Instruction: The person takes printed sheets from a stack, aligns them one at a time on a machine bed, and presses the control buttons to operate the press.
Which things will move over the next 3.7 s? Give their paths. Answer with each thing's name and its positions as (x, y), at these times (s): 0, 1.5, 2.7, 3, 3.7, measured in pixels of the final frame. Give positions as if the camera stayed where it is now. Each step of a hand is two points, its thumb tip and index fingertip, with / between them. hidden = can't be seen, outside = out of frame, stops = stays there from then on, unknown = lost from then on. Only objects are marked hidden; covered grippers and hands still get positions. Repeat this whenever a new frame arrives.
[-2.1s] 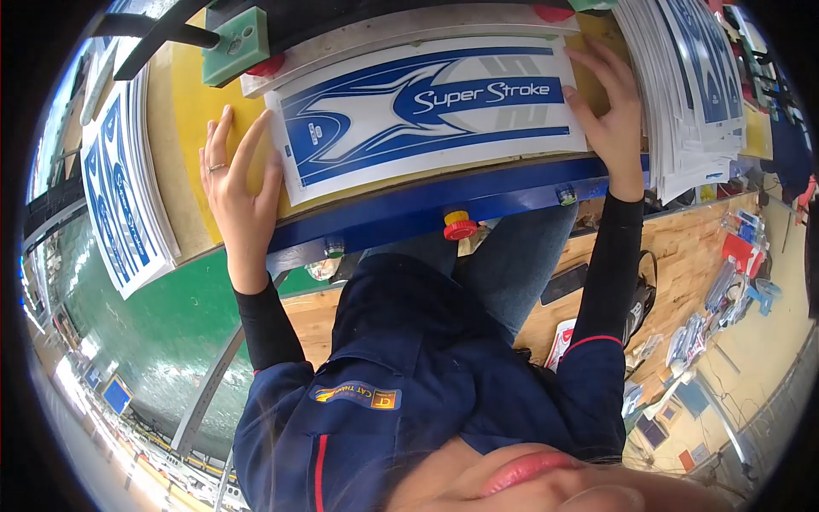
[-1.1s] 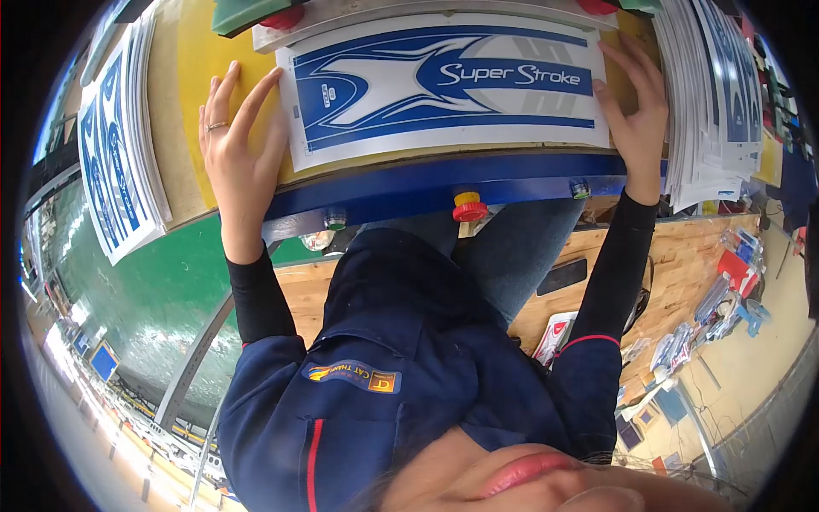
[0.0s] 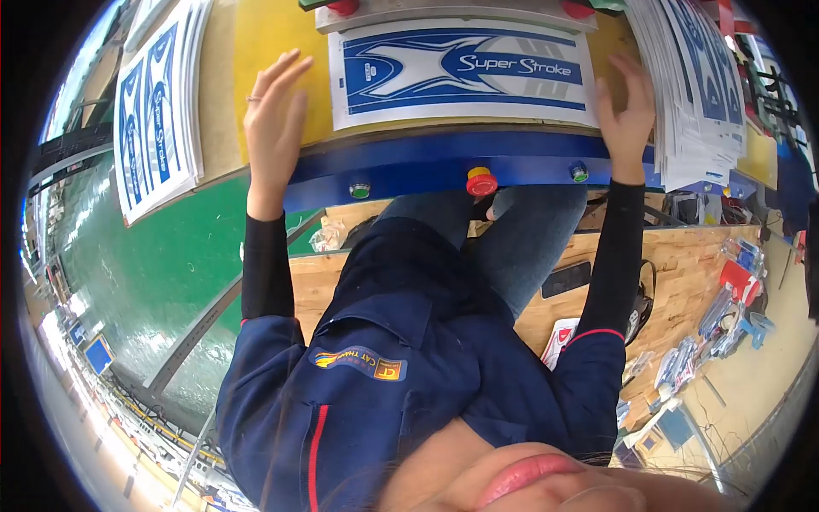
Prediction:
left hand: (313, 96)/(312, 61) (257, 99)/(250, 81) (254, 102)/(251, 88) (255, 101)/(253, 89) (319, 143)/(328, 119)
right hand: (595, 84)/(608, 53) outside outside outside (612, 171)/(618, 125)

